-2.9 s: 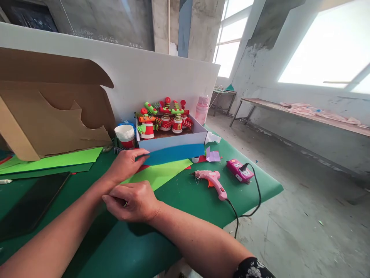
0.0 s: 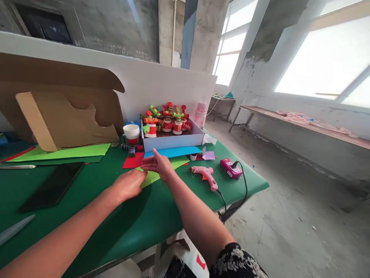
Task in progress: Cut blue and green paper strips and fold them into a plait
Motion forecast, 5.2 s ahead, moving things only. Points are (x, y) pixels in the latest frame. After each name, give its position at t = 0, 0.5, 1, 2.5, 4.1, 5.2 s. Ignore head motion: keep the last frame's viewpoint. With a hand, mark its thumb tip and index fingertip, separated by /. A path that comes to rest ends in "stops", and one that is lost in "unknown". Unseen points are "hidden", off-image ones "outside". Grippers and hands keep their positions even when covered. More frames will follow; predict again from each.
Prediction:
light green paper strip: (154, 175) (163, 171) (157, 175) (112, 247) (92, 268) (120, 220)
left hand: (137, 186)/(143, 182) (136, 190)/(140, 184) (110, 193)/(121, 194) outside/(46, 277) outside/(10, 273) (43, 260)/(67, 248)
right hand: (155, 147)/(144, 159) (139, 171)/(138, 179) (120, 201)/(121, 183) (167, 219)/(177, 230) (170, 215)/(175, 218) (168, 210)/(161, 215)

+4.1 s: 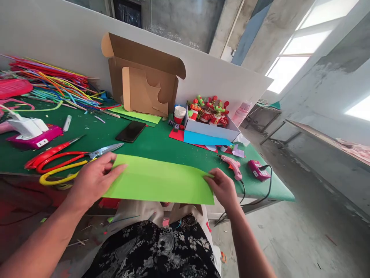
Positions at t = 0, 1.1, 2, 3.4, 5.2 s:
light green paper strip: (161, 180) (170, 168) (172, 171) (173, 170) (168, 175)
left hand: (126, 164)/(123, 165) (131, 168)/(140, 169) (136, 165)/(136, 173) (136, 164)/(136, 170) unknown
right hand: (205, 177)/(207, 181) (201, 176)/(194, 177) (201, 170)/(206, 180) (201, 169)/(208, 180) (206, 175)/(209, 181)

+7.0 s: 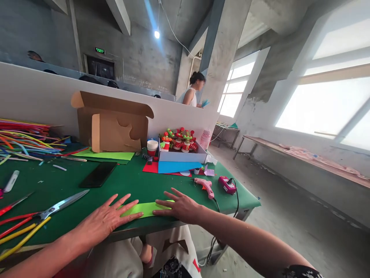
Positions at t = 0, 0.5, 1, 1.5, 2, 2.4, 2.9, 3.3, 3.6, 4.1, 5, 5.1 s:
light green paper strip: (148, 208) (140, 205) (139, 210) (146, 206) (144, 209) stops
left hand: (115, 215)/(140, 214) (146, 227)/(157, 209) (126, 248)/(130, 214) (110, 245)/(122, 221) (118, 247)/(123, 215) (110, 248)/(116, 213) (183, 224)/(180, 202) (145, 232)/(146, 205) (122, 244)/(124, 210) (102, 249)/(104, 211) stops
right hand: (169, 213)/(154, 213) (169, 214)/(155, 215) (170, 211)/(156, 213) (85, 261)/(106, 214) (139, 241)/(149, 208) (169, 228)/(173, 203) (175, 232)/(172, 204) (177, 231)/(173, 204) (177, 231)/(173, 203) (155, 226)/(165, 195) (145, 237)/(158, 205) (152, 235)/(163, 204)

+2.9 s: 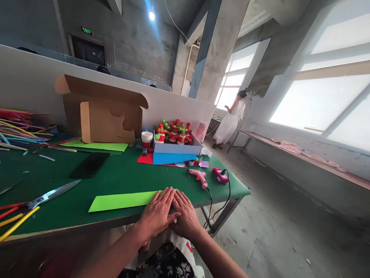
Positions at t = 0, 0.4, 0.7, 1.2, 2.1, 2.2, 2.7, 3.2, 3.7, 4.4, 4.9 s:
light green paper strip: (136, 199) (139, 198) (139, 198) (136, 199) (138, 199) (138, 199) (143, 196) (138, 197) (134, 190) (126, 225) (134, 193)
left hand: (177, 212)/(174, 192) (140, 219)/(141, 195) (116, 231)/(118, 200) (96, 236)/(97, 200) (94, 238)/(97, 203) (94, 237)/(96, 203) (135, 198)/(142, 186) (126, 203)/(124, 187) (109, 204)/(109, 195) (111, 172)/(111, 176) (97, 171)/(97, 175)
right hand: (169, 219)/(167, 193) (171, 218)/(168, 193) (172, 218)/(167, 193) (149, 213)/(160, 185) (140, 224)/(153, 194) (147, 222)/(158, 194) (149, 192)/(150, 179) (153, 191)/(161, 178) (148, 197)/(151, 179) (112, 203)/(128, 210) (156, 198)/(149, 195)

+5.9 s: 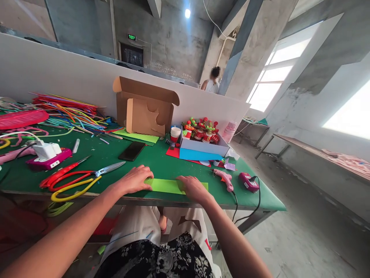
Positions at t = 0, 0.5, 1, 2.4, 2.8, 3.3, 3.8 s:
left hand: (150, 187)/(151, 182) (148, 189)/(148, 182) (146, 189)/(148, 196) (146, 181)/(143, 189) (131, 194)/(145, 193) (145, 180)/(142, 190) (143, 181)/(141, 190)
right hand: (187, 189)/(176, 179) (184, 189)/(175, 179) (182, 193)/(180, 196) (200, 188)/(202, 195) (209, 198)/(200, 197) (203, 182)/(202, 190) (200, 179)/(210, 191)

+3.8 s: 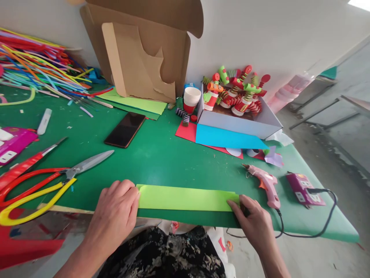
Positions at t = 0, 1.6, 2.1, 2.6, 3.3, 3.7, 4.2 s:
light green paper strip: (187, 198) (180, 199) (179, 199) (182, 198) (188, 200) (187, 199) (185, 199)
right hand: (230, 199)/(243, 216) (232, 200)/(237, 215) (233, 202)/(235, 209) (233, 201)/(226, 200) (226, 208)/(196, 207) (222, 209)/(196, 205) (199, 213)/(193, 199)

